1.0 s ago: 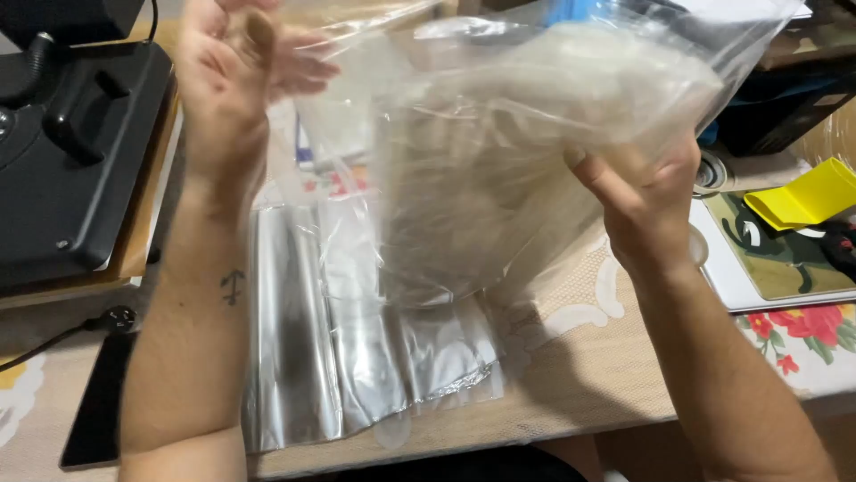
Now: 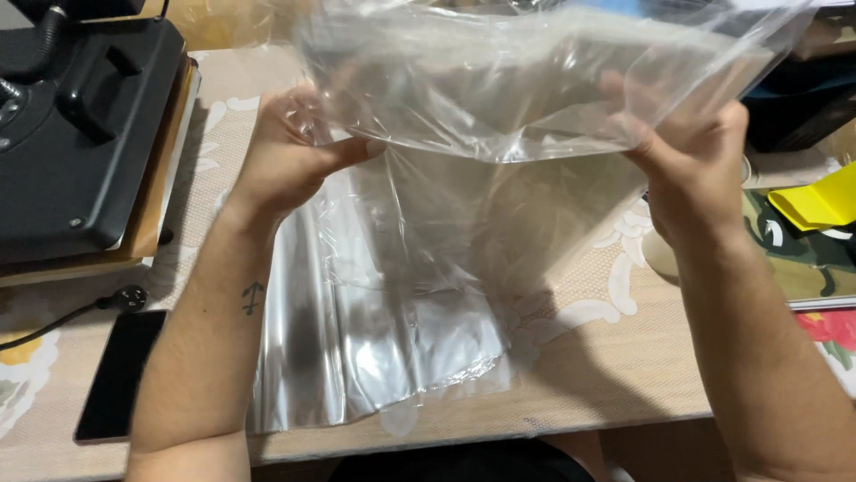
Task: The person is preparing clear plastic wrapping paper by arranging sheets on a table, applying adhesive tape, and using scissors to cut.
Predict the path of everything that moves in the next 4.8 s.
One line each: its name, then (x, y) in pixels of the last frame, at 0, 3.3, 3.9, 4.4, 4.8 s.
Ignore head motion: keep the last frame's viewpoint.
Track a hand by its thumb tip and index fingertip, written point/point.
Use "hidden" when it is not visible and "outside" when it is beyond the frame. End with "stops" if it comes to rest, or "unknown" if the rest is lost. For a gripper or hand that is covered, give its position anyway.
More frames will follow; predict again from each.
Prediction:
pack of clear plastic sheets: (522, 134) (482, 108) (468, 255) stops
left hand: (377, 146)/(350, 122) (218, 29)/(246, 69) (308, 342)/(323, 339) (306, 335)/(320, 339) (285, 330)/(292, 337)
right hand: (614, 126)/(627, 76) (738, 83)/(716, 59) (582, 368)/(572, 364) (577, 370)/(566, 364) (573, 336)/(571, 341)

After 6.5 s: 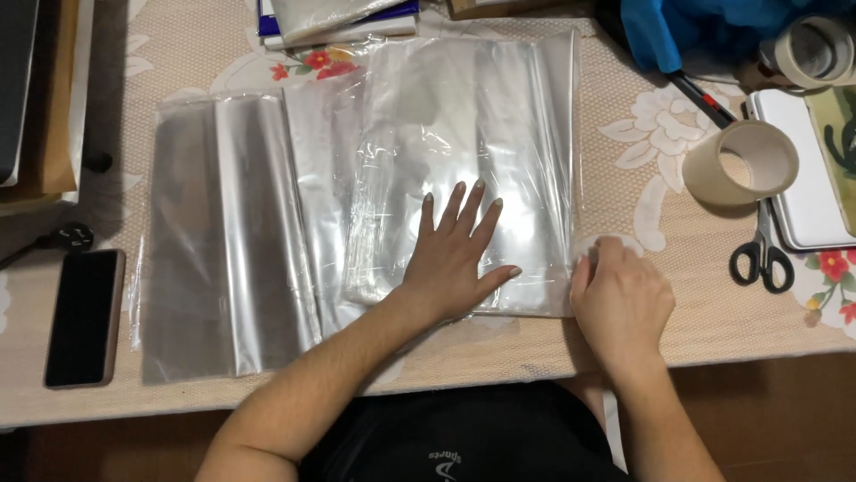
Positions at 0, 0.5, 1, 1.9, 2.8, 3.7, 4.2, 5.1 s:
wide roll of clear tape: (740, 163) (740, 163) (740, 163) (740, 163) (740, 163) (587, 211) (568, 238) (537, 241)
left hand: (523, 269)/(497, 204) (517, 268)/(495, 209) (501, 251)/(475, 193) (433, 79)/(400, 53) (405, 68)/(356, 19) (414, 204)/(486, 168) (456, 266)/(484, 253) (469, 282)/(455, 260)
right hand: (586, 265)/(601, 254) (460, 81)/(493, 50) (478, 81)/(517, 52) (469, 78)/(511, 53) (649, 152)/(701, 81) (576, 287)/(555, 266) (557, 292)/(541, 282) (542, 300)/(521, 283)

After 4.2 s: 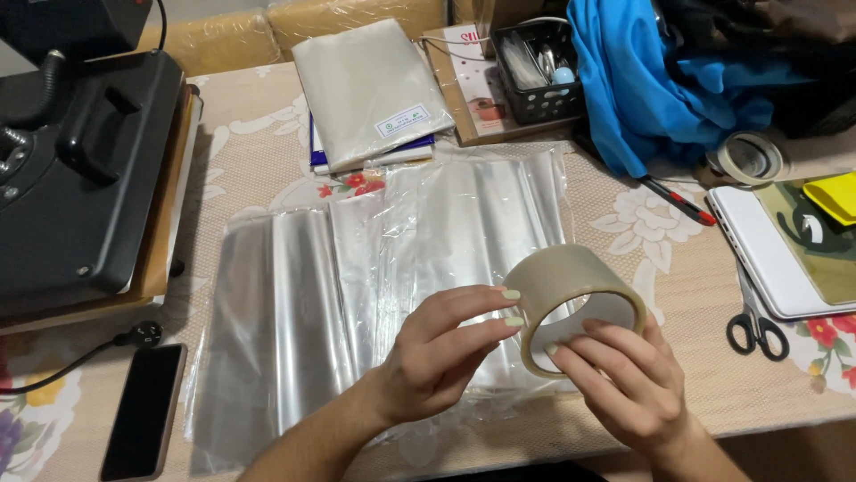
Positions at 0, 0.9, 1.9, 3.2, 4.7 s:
wide roll of clear tape: (575, 311) (551, 315) (547, 326) (521, 332) (607, 281)
left hand: (491, 335)/(512, 323) (502, 347)/(491, 330) (491, 344)/(497, 337) (479, 333)/(482, 282) (666, 214)/(666, 227)
right hand: (573, 356)/(558, 348) (561, 365)/(542, 351) (571, 369)/(547, 361) (546, 378)/(531, 367) (600, 278)/(596, 286)

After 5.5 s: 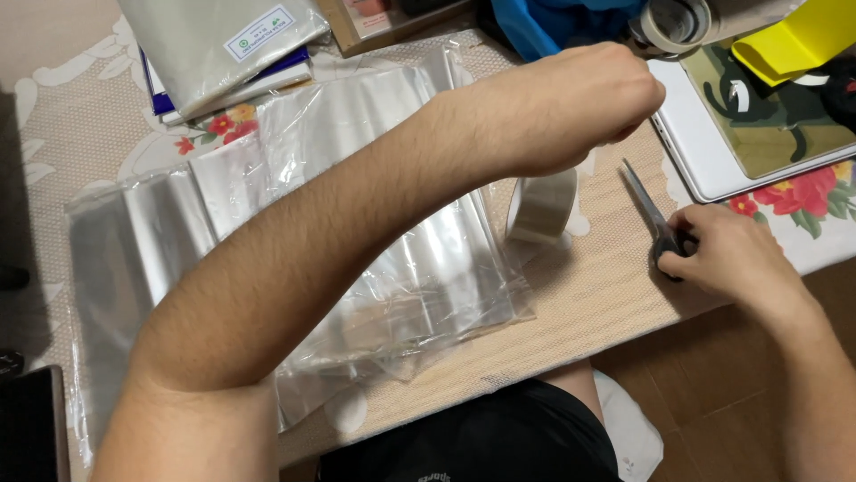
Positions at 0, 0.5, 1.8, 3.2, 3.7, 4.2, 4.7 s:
black-handled scissors: (661, 230) (715, 202) (685, 162) (690, 172) (691, 165) (693, 211) (651, 186)
left hand: (549, 105)/(594, 118) (599, 105)/(607, 121) (643, 80)/(662, 77) (551, 91)/(547, 79) (603, 167)/(603, 144) (598, 150)/(590, 141) (599, 144)/(591, 138)
right hand: (669, 259)/(672, 240) (695, 271)/(695, 218) (680, 220)/(680, 173) (691, 232)/(684, 180) (682, 197)/(697, 162) (680, 275)/(703, 228) (637, 242)/(658, 202)

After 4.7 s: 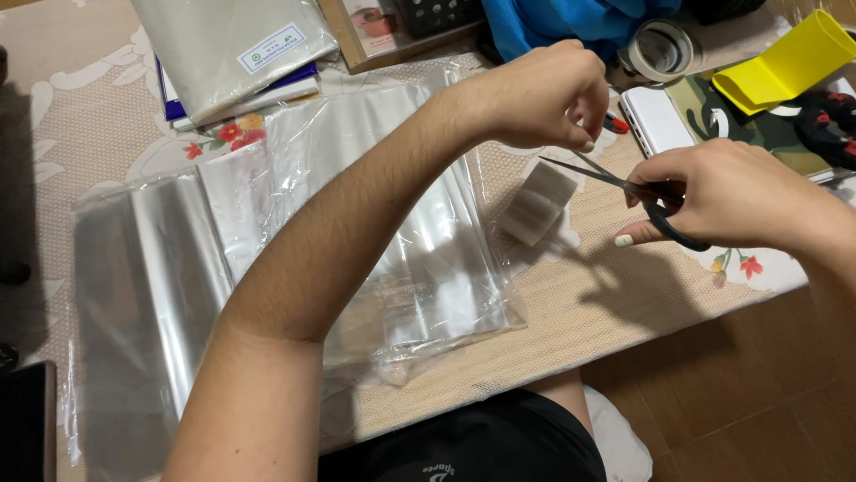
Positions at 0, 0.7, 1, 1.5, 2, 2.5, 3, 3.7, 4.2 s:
black-handled scissors: (635, 190) (639, 190) (642, 192) (643, 195) (628, 231) (613, 225) stops
small piece of clear tape: hidden hidden hidden hidden hidden hidden (443, 356) (538, 255) (544, 249)
left hand: (588, 149)/(581, 144) (588, 139)/(590, 141) (591, 143)/(590, 142) (544, 187)/(637, 101) (524, 159)/(545, 92) (408, 366)/(445, 309) (414, 444)/(435, 381) (289, 383)/(273, 334) (228, 352)/(240, 348)
right hand: (623, 243)/(643, 207) (621, 239)/(642, 213) (625, 242)/(651, 216) (640, 247)/(653, 206) (582, 256)/(640, 207) (563, 242)/(565, 219) (458, 384)/(455, 360) (517, 334)/(544, 264) (526, 299)/(548, 257)

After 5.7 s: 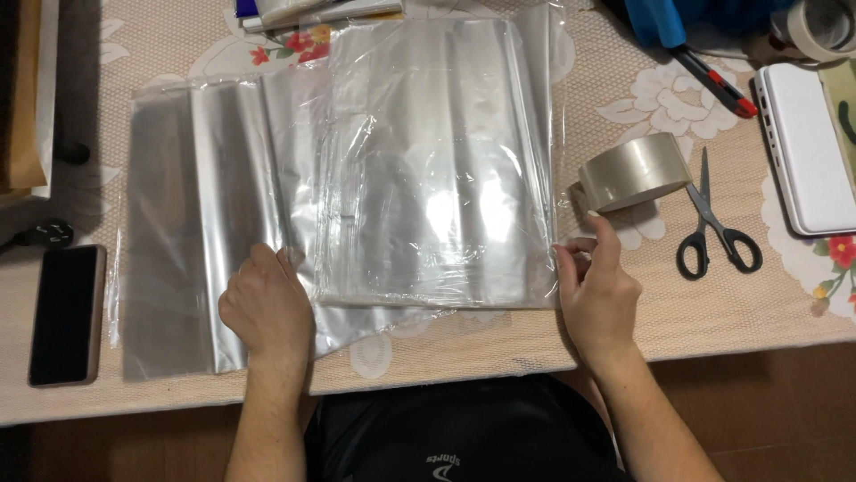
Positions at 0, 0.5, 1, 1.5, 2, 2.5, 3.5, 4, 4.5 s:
pack of clear plastic sheets: (439, 163) (443, 166) (447, 165) (445, 163) (450, 169) (443, 167) (423, 164) stops
wide roll of clear tape: (634, 171) (634, 171) (657, 181) (657, 179) (658, 169) stops
small piece of clear tape: (584, 206) (599, 213) (607, 213) (624, 206) (642, 198) (651, 186) (597, 194) (559, 220) (494, 236)
left hand: (276, 257)/(277, 274) (603, 213)/(641, 189) (675, 193)/(695, 165) (679, 187)/(704, 160) (506, 272)/(492, 202) (305, 283)/(307, 269) (422, 294)/(440, 275) (519, 338)/(493, 258) (523, 350)/(505, 261)
right hand: (560, 252)/(590, 220) (567, 253)/(601, 221) (560, 252)/(602, 219) (561, 253)/(590, 224) (570, 253)/(635, 214) (582, 239)/(655, 190) (544, 249)/(592, 204) (587, 243)/(570, 215) (538, 199)/(496, 238)

